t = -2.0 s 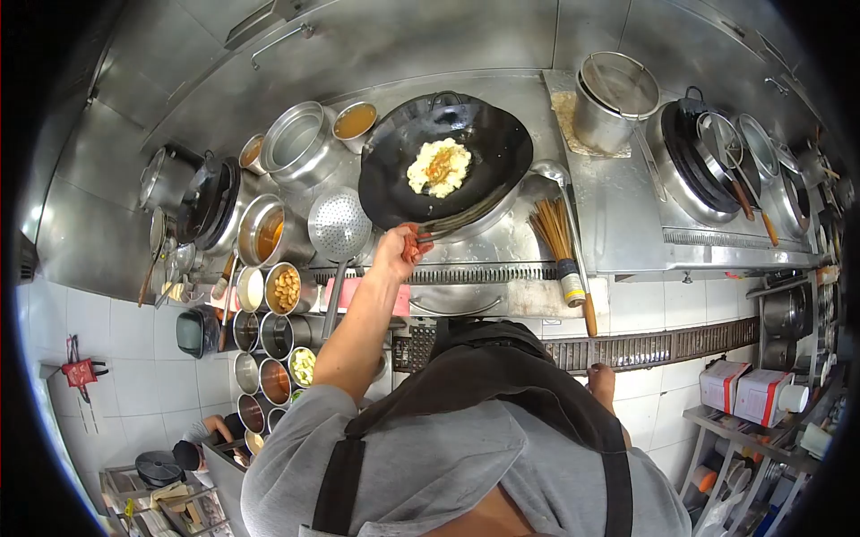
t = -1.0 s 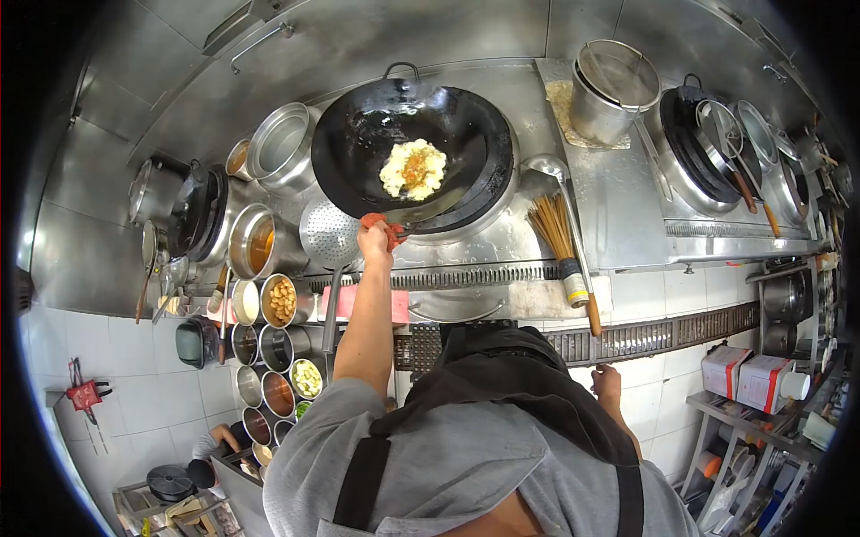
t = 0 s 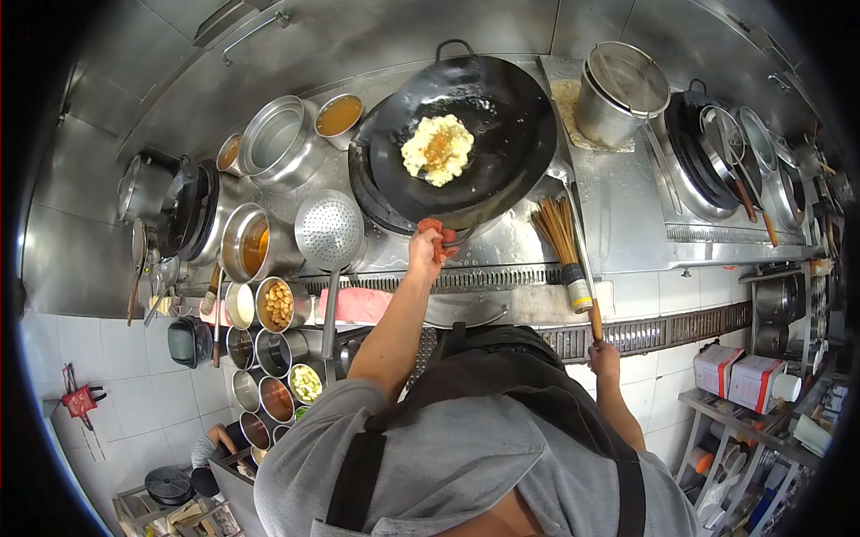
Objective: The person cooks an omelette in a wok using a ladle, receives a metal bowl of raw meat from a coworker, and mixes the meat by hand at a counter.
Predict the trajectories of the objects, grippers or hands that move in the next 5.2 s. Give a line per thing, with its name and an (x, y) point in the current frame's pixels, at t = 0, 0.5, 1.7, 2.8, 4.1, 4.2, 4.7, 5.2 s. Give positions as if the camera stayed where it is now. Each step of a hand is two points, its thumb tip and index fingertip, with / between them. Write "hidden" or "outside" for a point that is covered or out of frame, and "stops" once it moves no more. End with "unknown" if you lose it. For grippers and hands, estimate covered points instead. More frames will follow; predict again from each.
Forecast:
black wok: (461, 141) (425, 152) (402, 161) (358, 129) (414, 160) stops
omelette: (438, 148) (417, 164) (417, 157) (350, 39) (397, 167) stops
long steel ladle with wooden grip: (579, 238) (579, 238) (512, 208) (474, 126) (483, 141) (485, 144) (481, 154) (482, 160)
small red cloth: (438, 236) (396, 234) (398, 234) (356, 235) (411, 236) stops
left hand: (439, 234)/(440, 223) (399, 230)/(399, 220) (401, 229)/(403, 225) (353, 233)/(353, 216) (414, 231)/(418, 226) (412, 233)/(413, 227) (410, 230)/(411, 222) (409, 229)/(412, 220)
right hand: (593, 348)/(595, 344) (603, 343)/(610, 336) (575, 303)/(574, 276) (558, 267)/(558, 229) (504, 217)/(513, 194) (507, 218)/(514, 197) (496, 222)/(503, 207) (509, 242)/(515, 216)

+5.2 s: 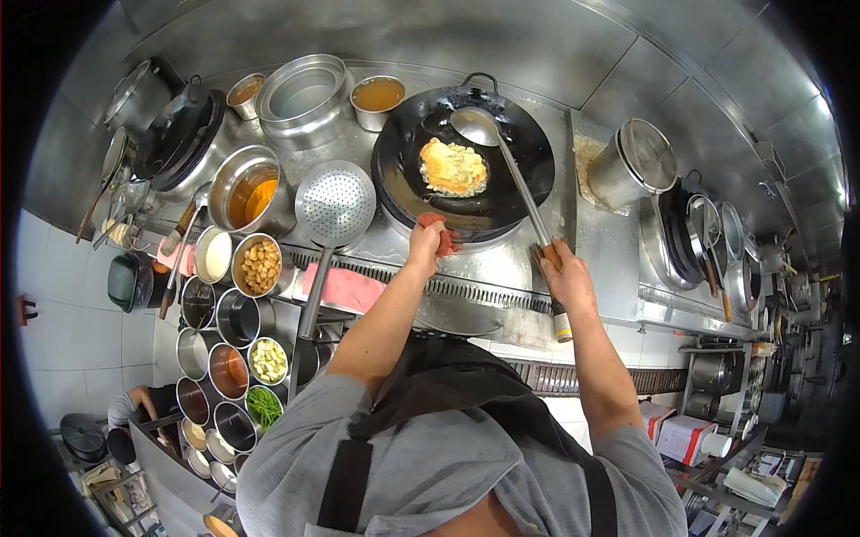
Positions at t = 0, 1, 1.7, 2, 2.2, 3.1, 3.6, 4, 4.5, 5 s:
omelette: (453, 168) (455, 169) (456, 172) (456, 169) (458, 168) (465, 171) (469, 173) (472, 170) (471, 172) (461, 170)
long steel ladle with wooden grip: (520, 185) (513, 186) (509, 195) (525, 195) (530, 202) (511, 220) (511, 228) (510, 233) (544, 238) (599, 270)
right hand: (547, 262)/(555, 241) (556, 263)/(560, 237) (546, 267)/(550, 245) (566, 281)/(572, 258) (564, 281)/(571, 259) (549, 297)/(555, 275) (554, 314)/(560, 290) (550, 316)/(556, 293) (587, 325)/(594, 302) (599, 356)/(611, 341)

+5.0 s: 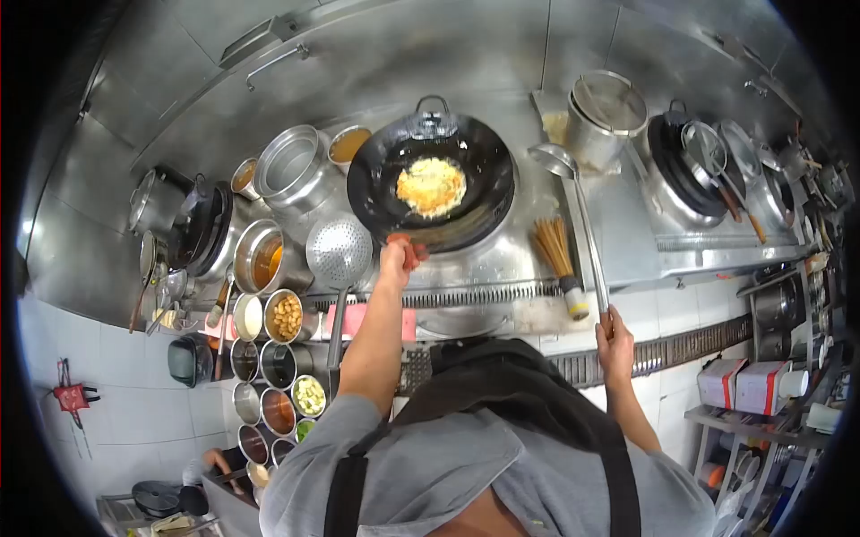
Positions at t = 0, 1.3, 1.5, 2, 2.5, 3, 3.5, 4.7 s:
black wok: (430, 179) (458, 178) stops
omelette: (431, 187) (470, 188) stops
long steel ladle with wooden grip: (589, 235) (572, 264) stops
small red cloth: (408, 248) (434, 260) stops
left hand: (407, 244)/(407, 234) (436, 254)/(431, 247) stops
right hand: (603, 322)/(613, 304) (529, 333)/(533, 326) (532, 330)/(537, 323) (533, 331)/(538, 324) (533, 329)/(539, 322) stops

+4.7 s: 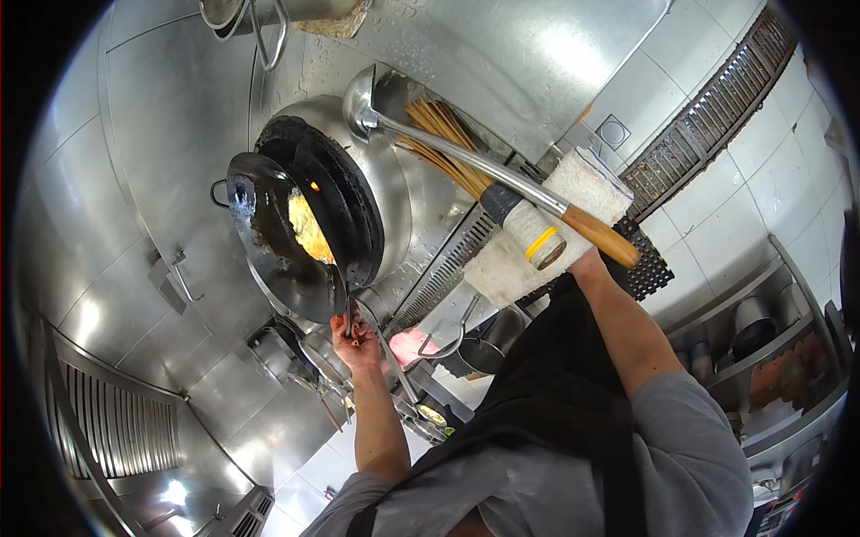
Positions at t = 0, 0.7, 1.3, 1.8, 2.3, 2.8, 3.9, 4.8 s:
black wok: (285, 239) (286, 238) (294, 244) (278, 210) (290, 280) (287, 246) (288, 243) (278, 255)
omelette: (309, 227) (311, 228) (299, 246) (301, 233) (290, 298) (284, 229) (287, 248) (284, 268)
long steel ladle with wooden grip: (486, 164) (486, 164) (486, 164) (486, 164) (486, 164) (486, 164) (459, 149) (224, 221)
small red cloth: (351, 328) (348, 329) (342, 348) (343, 318) (338, 384) (337, 332) (335, 332) (388, 358)
left hand: (342, 323)/(342, 305) (343, 321)/(340, 310) (338, 342)/(331, 331) (340, 315)/(333, 303) (335, 379)/(331, 366) (337, 327)/(331, 318) (333, 328)/(328, 316) (393, 357)/(383, 356)
right hand: (550, 233)/(551, 212) (551, 233)/(552, 210) (643, 300)/(659, 276) (632, 312)/(648, 292) (630, 318)/(645, 300) (632, 312)/(649, 294) (529, 311)/(522, 291) (248, 315)/(238, 304)

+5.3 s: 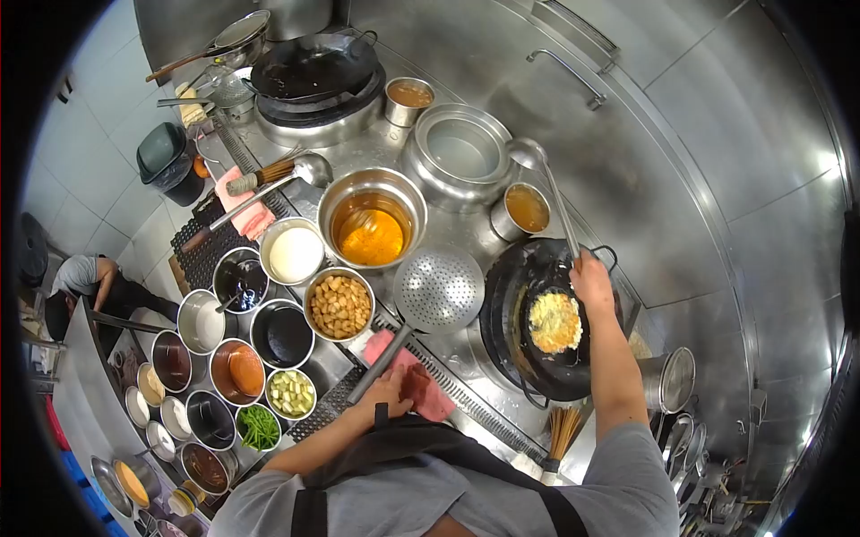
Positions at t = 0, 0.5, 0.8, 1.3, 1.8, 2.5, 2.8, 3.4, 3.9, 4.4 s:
long steel ladle with wooden grip: (556, 199) (470, 174) (516, 166) (572, 141) (573, 103) (582, 127) (591, 130) (487, 174) (486, 173) (601, 226)
left hand: (410, 403)/(399, 366) (382, 411)/(376, 382) (385, 407)/(377, 378) (400, 406)/(396, 375) (412, 421)/(412, 387) (419, 412)/(426, 384) (427, 408)/(434, 382) (387, 406)/(383, 377) (398, 409)/(395, 378) (442, 451)/(442, 419)
right hand: (577, 268)/(581, 264) (483, 184)/(484, 187) (527, 182)/(526, 186) (585, 222)/(597, 191) (595, 177)/(600, 146) (618, 222)/(621, 183) (610, 240)/(620, 202) (490, 202)/(491, 204) (502, 181)/(503, 186) (619, 257)/(617, 258)

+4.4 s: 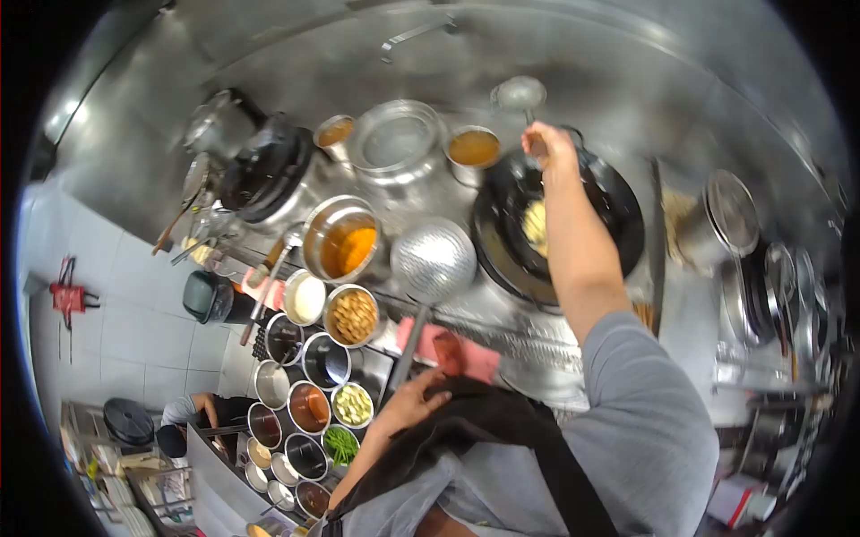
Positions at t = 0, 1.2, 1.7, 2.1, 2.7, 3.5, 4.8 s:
long steel ladle with wooden grip: (528, 114) (654, 345) (647, 351) (647, 351) hidden hidden hidden
left hand: (449, 398)/(442, 368) (584, 480)/(600, 456) (522, 478)/(531, 455) (619, 512)/(632, 499) outside (703, 474)/(702, 470) outside
right hand: (529, 126)/(529, 129) (654, 419)/(661, 403) (572, 506)/(578, 498) outside/(565, 536) outside outside outside

